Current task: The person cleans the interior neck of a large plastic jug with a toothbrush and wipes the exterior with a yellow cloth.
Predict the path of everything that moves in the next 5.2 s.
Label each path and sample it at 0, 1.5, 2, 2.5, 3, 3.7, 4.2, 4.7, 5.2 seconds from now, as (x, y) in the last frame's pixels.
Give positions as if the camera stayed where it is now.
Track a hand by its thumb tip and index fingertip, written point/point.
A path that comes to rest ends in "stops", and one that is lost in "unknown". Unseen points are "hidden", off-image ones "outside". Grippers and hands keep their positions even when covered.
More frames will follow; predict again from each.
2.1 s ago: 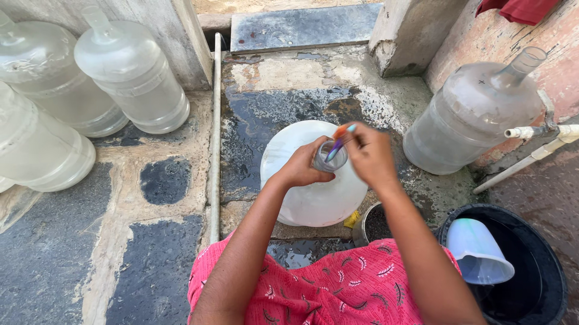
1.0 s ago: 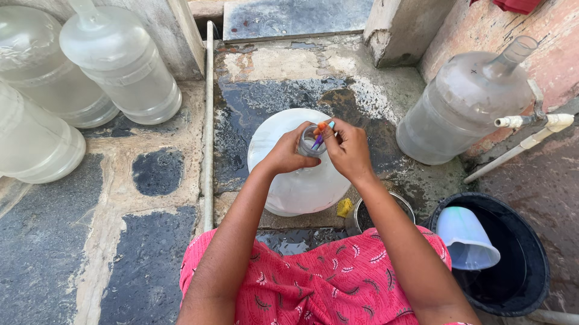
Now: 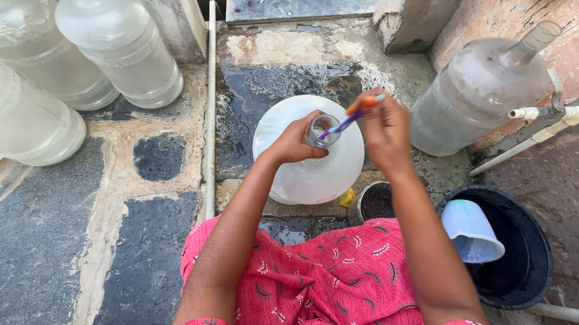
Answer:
purple and light blue toothbrush: (346, 122) (337, 124) (330, 131) (331, 130) (345, 124) (334, 127) (339, 128) (338, 123) (329, 123)
left hand: (325, 156)/(328, 122) (327, 156)/(331, 121) (329, 155)/(329, 115) (330, 154)/(329, 123) (330, 153)/(331, 123) (330, 152)/(330, 122) (330, 152)/(330, 122) (330, 151)/(329, 120) (337, 138)/(318, 105)
right hand: (363, 101)/(352, 113) (346, 105)/(339, 117) (333, 107)/(329, 121) (335, 107)/(333, 119) (356, 106)/(349, 117) (340, 110)/(337, 119) (343, 118)/(343, 121) (347, 100)/(342, 106) (333, 107)/(329, 111)

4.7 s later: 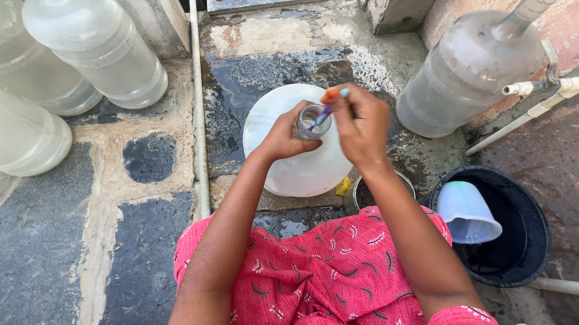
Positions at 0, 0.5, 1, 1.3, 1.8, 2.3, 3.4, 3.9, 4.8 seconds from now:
purple and light blue toothbrush: (323, 116) (315, 116) (312, 125) (310, 126) (336, 111) (338, 111) (334, 112) (318, 121) (336, 121)
left hand: (320, 144)/(317, 112) (327, 131)/(305, 98) (316, 152)/(314, 109) (313, 153)/(313, 115) (311, 151)/(313, 117) (313, 152)/(315, 119) stops
right hand: (330, 91)/(327, 98) (318, 99)/(315, 103) (313, 108)/(311, 112) (308, 113)/(312, 115) (353, 89)/(341, 98) (351, 86)/(340, 95) (350, 87)/(338, 99) (322, 98)/(320, 111) (353, 103)/(342, 110)

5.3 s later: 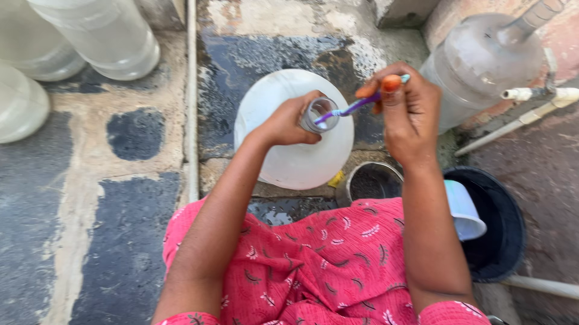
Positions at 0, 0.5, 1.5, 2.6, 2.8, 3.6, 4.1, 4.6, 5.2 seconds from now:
purple and light blue toothbrush: (356, 106) (345, 107) (323, 117) (327, 115) (345, 112) (347, 118) (354, 117) (332, 96) (330, 116)
left hand: (317, 141)/(327, 110) (317, 141)/(326, 109) (316, 140)/(324, 107) (314, 141)/(324, 108) (313, 141)/(324, 109) (314, 142)/(325, 109) (312, 141)/(325, 110) (329, 123)/(316, 85) (322, 146)/(330, 101)
right hand: (382, 82)/(365, 91) (361, 86)/(352, 96) (324, 97)/(326, 106) (327, 92)/(329, 108) (373, 93)/(355, 106) (363, 102)/(352, 113) (385, 101)/(364, 110) (344, 83)/(337, 87) (333, 100)/(332, 104)

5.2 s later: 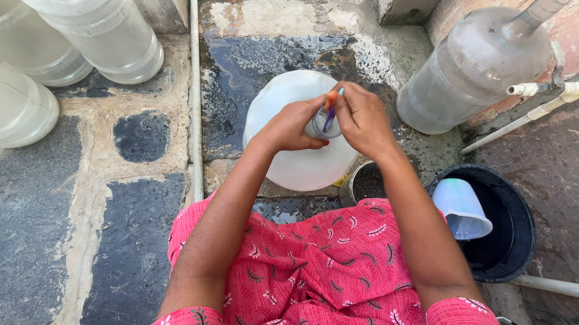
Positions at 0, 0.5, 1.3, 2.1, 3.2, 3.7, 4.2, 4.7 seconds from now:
purple and light blue toothbrush: (330, 116) (321, 122) (331, 107) (347, 110) (354, 115) (330, 104) (335, 108) (328, 117)
left hand: (324, 146)/(331, 101) (323, 147)/(331, 114) (316, 138)/(324, 99) (309, 137)/(327, 106) (307, 134)/(326, 104) (328, 129)/(321, 86) (315, 147)/(325, 105) (314, 146)/(324, 100)
right hand: (332, 99)/(332, 104) (324, 113)/(325, 106) (340, 90)/(335, 95) (363, 89)/(356, 103) (362, 102)/(361, 107) (336, 86)/(332, 96) (342, 84)/(336, 95) (334, 97)/(331, 101)

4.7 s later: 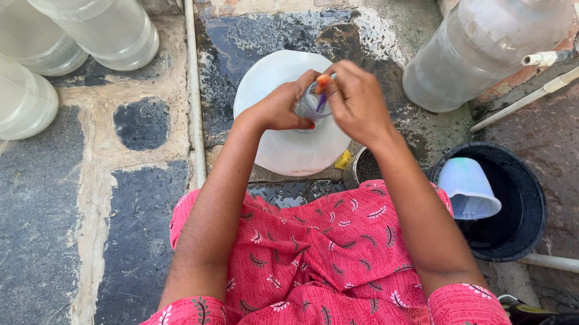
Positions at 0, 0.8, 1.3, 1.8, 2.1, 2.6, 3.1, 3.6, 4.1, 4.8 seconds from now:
purple and light blue toothbrush: (323, 97) (356, 95) (359, 97) (359, 94) (323, 99) (324, 99) (326, 99) (327, 96) (327, 98) (321, 100)
right hand: (328, 75)/(326, 79) (372, 79)/(365, 84) (375, 85)/(374, 92) (384, 74)/(374, 80) (328, 76)/(324, 83) (328, 73)/(326, 82) (327, 74)/(327, 80) (329, 76)/(329, 86) (336, 80)/(335, 87) (327, 79)/(326, 83)

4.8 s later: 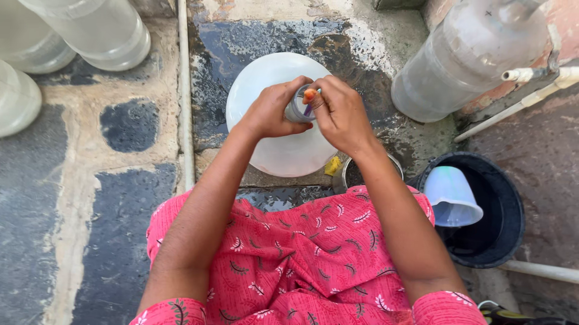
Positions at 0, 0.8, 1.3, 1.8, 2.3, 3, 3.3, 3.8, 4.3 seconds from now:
purple and light blue toothbrush: (309, 107) (343, 107) (322, 104) (310, 111) (310, 110) (325, 99) (326, 104) (324, 96) (308, 81)
left hand: (309, 128)/(311, 86) (303, 136)/(315, 100) (314, 132)/(313, 86) (305, 138)/(313, 98) (304, 134)/(314, 96) (314, 130)/(313, 82) (306, 139)/(315, 92) (304, 130)/(306, 90) (303, 127)/(303, 88)
right hand: (315, 87)/(314, 91) (367, 89)/(359, 100) (337, 85)/(333, 93) (314, 88)/(316, 95) (314, 85)/(314, 98) (337, 78)/(331, 91) (339, 84)/(330, 95) (345, 72)/(338, 82) (317, 68)/(312, 72)

